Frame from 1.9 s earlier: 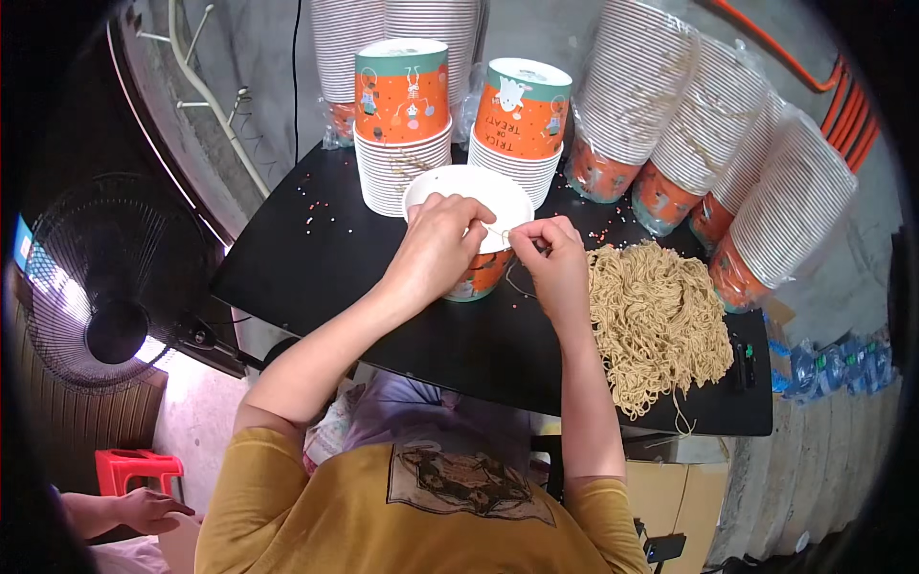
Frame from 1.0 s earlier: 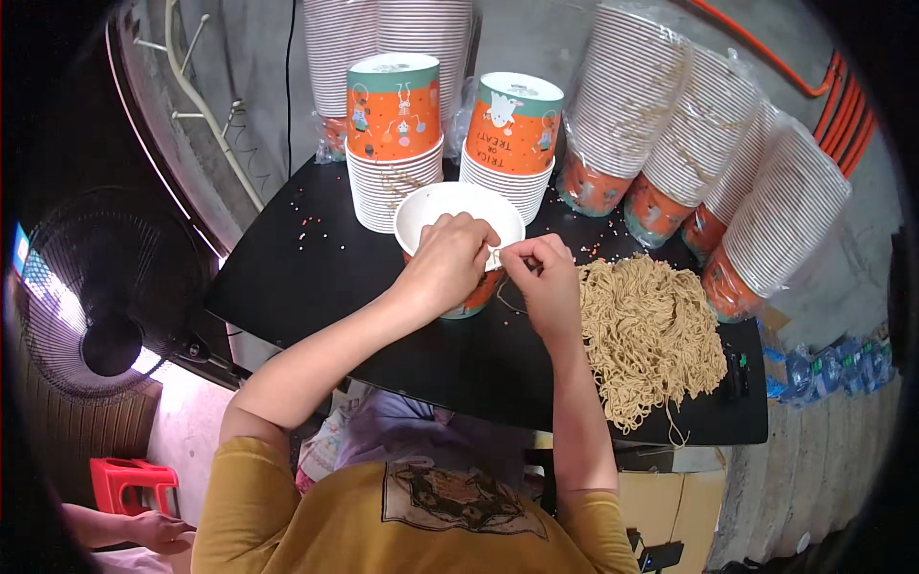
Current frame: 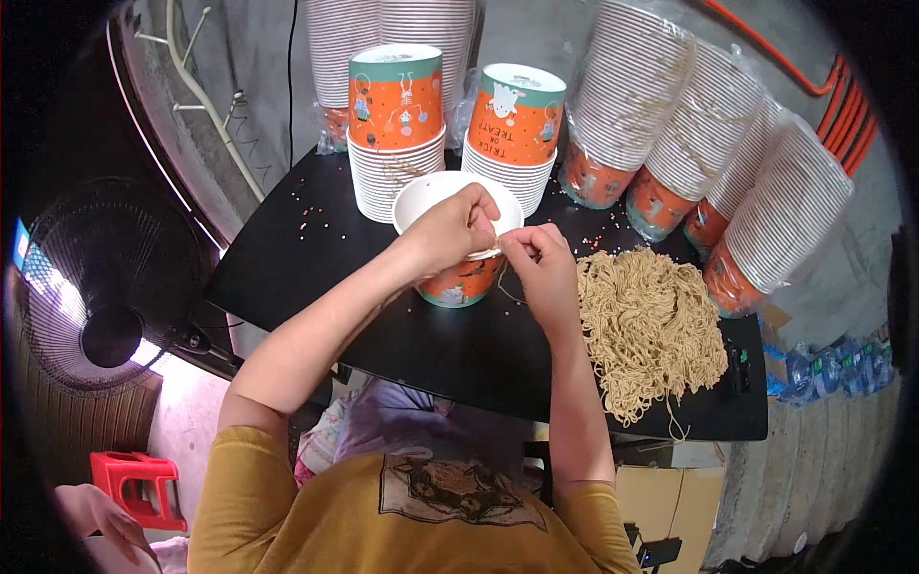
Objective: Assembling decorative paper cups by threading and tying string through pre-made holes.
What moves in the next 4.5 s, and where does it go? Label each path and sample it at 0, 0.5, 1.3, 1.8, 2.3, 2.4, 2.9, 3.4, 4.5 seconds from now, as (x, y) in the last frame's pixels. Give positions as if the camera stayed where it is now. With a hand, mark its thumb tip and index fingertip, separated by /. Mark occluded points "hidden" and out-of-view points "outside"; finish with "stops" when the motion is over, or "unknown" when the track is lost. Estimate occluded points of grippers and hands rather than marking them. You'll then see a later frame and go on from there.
piece of tan twine: (500, 276) (500, 274) (499, 247) (502, 290) (502, 293) (499, 292) (504, 292) (505, 289) (506, 246)
left hand: (488, 240)/(489, 220) (490, 240)/(493, 216) (494, 236)/(488, 215) (491, 238)/(489, 218) (489, 240)/(489, 218) (489, 241)/(488, 219) (489, 241)/(488, 219) (493, 241)/(492, 219) (495, 248)/(503, 233)

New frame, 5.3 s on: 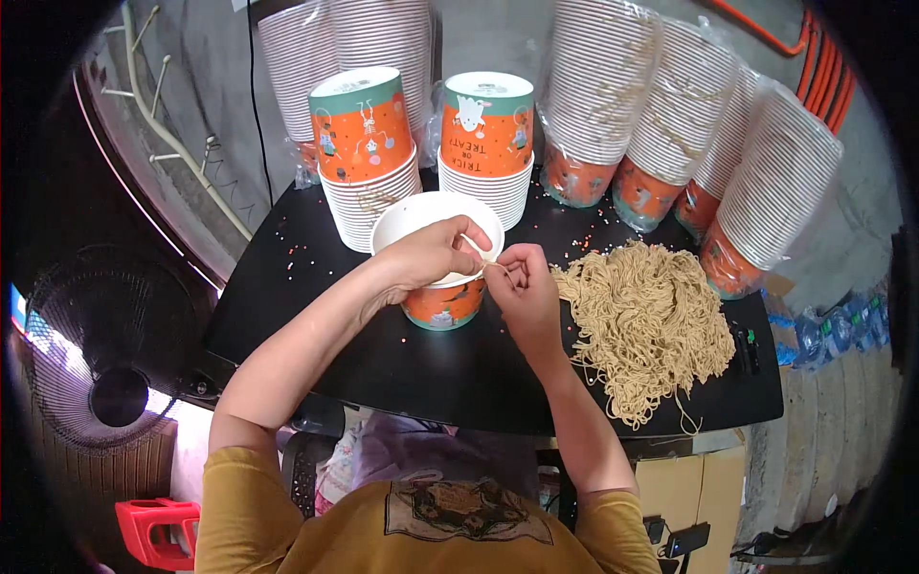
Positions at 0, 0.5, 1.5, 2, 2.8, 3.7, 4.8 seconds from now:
orange Halloween paper cup: (438, 261) (437, 259) (439, 259) (438, 262) (444, 254) (454, 241) (461, 241)
right hand: (489, 270)/(501, 263) (485, 271)/(491, 264) (496, 267)/(502, 268) (502, 267)/(501, 266) (507, 260)/(504, 259) (502, 265)/(497, 265) (489, 267)/(492, 263)

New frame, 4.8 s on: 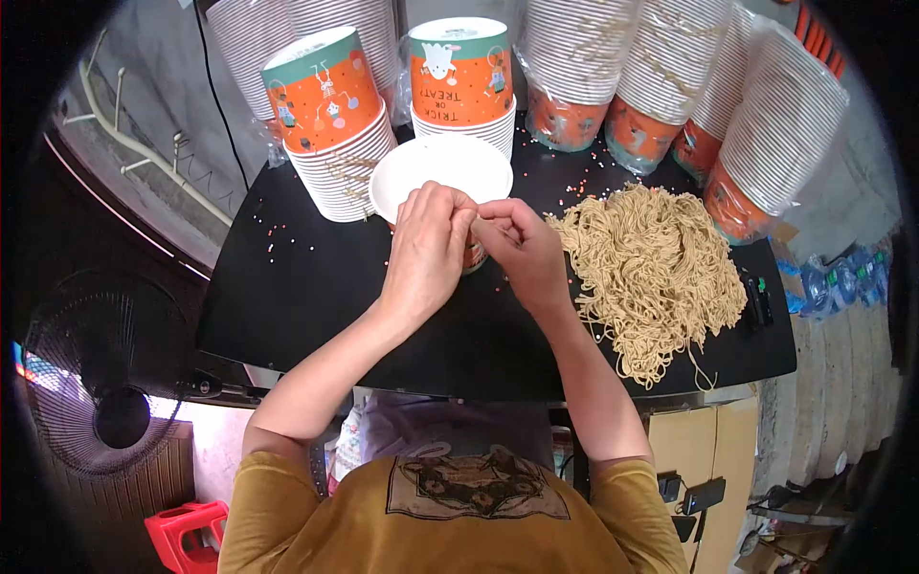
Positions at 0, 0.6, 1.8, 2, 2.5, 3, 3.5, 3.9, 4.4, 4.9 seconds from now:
orange Halloween paper cup: (441, 198) (445, 200) (447, 196) (449, 197) (448, 194) (449, 216) (447, 223) (447, 223) (457, 227) (435, 221)
piece of tan twine: (478, 217) (495, 229) (481, 221) (481, 219) (485, 221) (454, 213) (428, 194) (429, 187) (429, 186) (442, 147)
left hand: (470, 214)/(461, 211) (466, 214)/(458, 213) (466, 208)/(459, 206) (463, 209)/(457, 205) (450, 225)/(463, 193) (425, 247)/(448, 205) (429, 227)/(434, 231) (415, 242)/(418, 243) (410, 241)/(406, 246) (367, 209)/(381, 219)
right hand: (476, 224)/(479, 219) (480, 228)/(485, 225) (494, 225)/(501, 226) (497, 224)/(501, 229) (501, 226)/(502, 218) (469, 187)/(473, 169) (428, 169)/(422, 151) (435, 151)/(431, 135) (434, 151)/(429, 141) (473, 119)/(465, 114)

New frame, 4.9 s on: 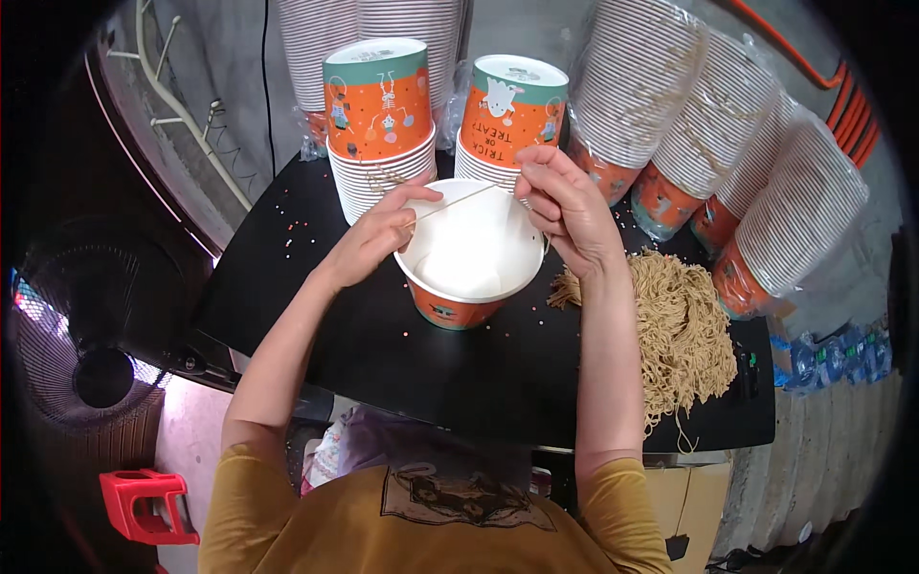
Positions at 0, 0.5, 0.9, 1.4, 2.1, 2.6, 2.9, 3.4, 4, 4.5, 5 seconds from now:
orange Halloween paper cup: (467, 255) (457, 256) (456, 254) (428, 259) stops
piece of tan twine: (491, 187) (554, 152) (558, 156) (544, 198) (497, 270) (500, 260) (493, 264) (493, 264) (488, 268) (489, 269) (478, 256)
left hand: (404, 230)/(415, 242) (398, 210)/(422, 208) (449, 305)/(472, 282) (378, 294)/(395, 275) (504, 368)/(512, 366) (479, 376)/(483, 364) (463, 356)/(455, 349) (456, 352)/(451, 337) (471, 350)/(474, 342) (455, 336)/(459, 325) (434, 270)/(446, 260)
right hand: (529, 167)/(521, 159) (626, 136)/(604, 120) (661, 146)/(637, 123) (692, 203)/(644, 160) (599, 304)/(546, 292) (499, 353)/(494, 319) (478, 352)/(483, 329) (476, 343)/(481, 338) (485, 346)/(476, 348) (484, 343)/(489, 344) (476, 307)/(492, 313)

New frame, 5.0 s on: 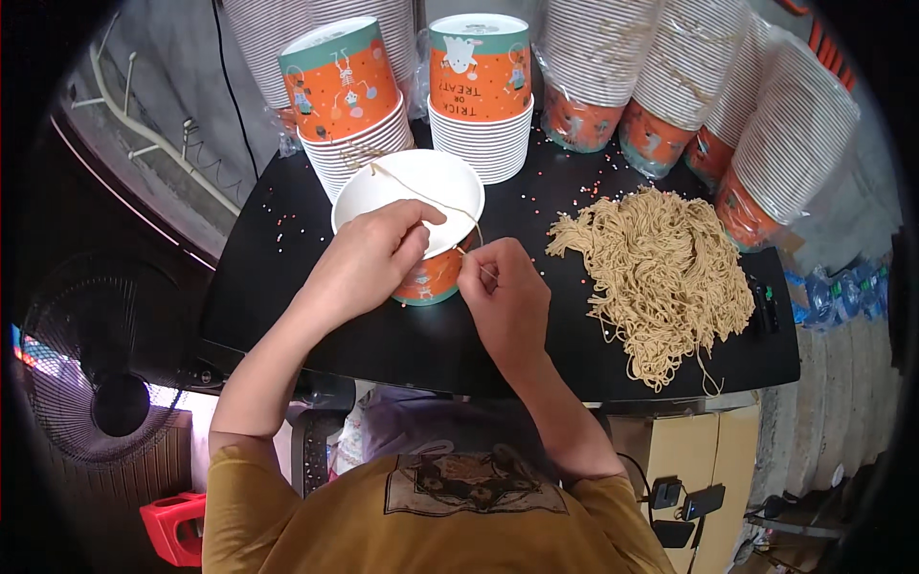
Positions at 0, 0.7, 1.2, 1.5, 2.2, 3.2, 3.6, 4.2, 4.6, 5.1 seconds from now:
orange Halloween paper cup: (412, 227) (411, 228) (412, 227) (414, 227) (415, 224) (419, 224) (422, 222) (435, 221) stops
piece of tan twine: (462, 211) (461, 211) (463, 210) (469, 212) (480, 209) (485, 196) (482, 190) (480, 174) (495, 223) (499, 222)
left hand: (417, 231)/(430, 220) (440, 237)/(449, 237) (444, 236)/(443, 239) (443, 239)/(451, 239) (447, 199)/(443, 210) (470, 204)/(473, 213) (483, 219)/(488, 219) (488, 217)/(490, 221) (493, 210)/(491, 219) (494, 212)/(492, 219)
right hand: (468, 264)/(485, 267) (459, 260)/(477, 262) (459, 256)/(476, 258) (462, 253)/(476, 257) (495, 263)/(498, 254) (500, 197)/(497, 181) (498, 186)/(488, 173) (484, 172)/(472, 163) (524, 185)/(523, 164) (511, 227)/(518, 228)

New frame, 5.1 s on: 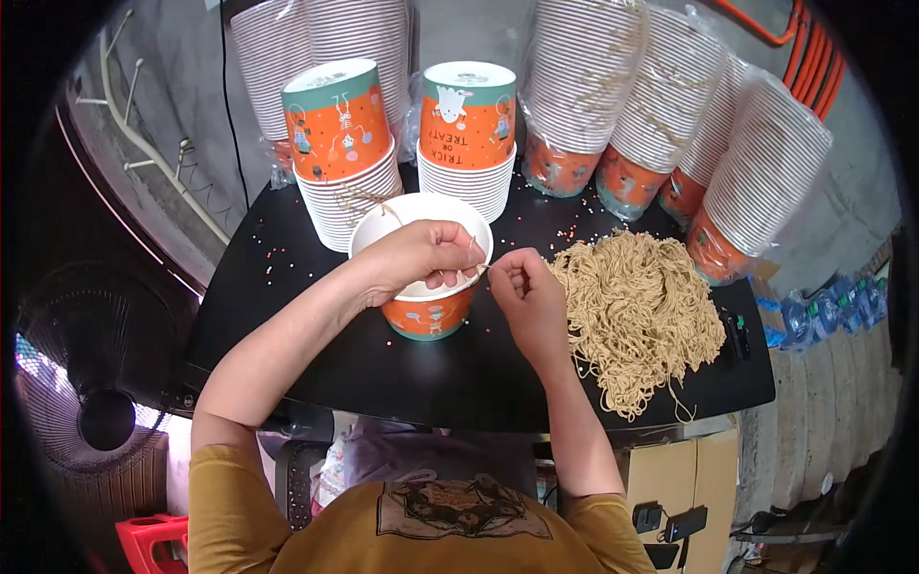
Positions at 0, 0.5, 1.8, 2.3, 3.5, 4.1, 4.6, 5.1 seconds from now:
left hand: (477, 259)/(475, 266) (475, 260)/(475, 261) (472, 274)/(484, 258) (468, 276)/(482, 257) (463, 260)/(463, 256) (475, 265)/(471, 267) stops
right hand: (492, 273)/(498, 273) (481, 288)/(489, 285) (493, 281)/(493, 271) (484, 280)/(491, 271) (489, 270)/(496, 268) stops

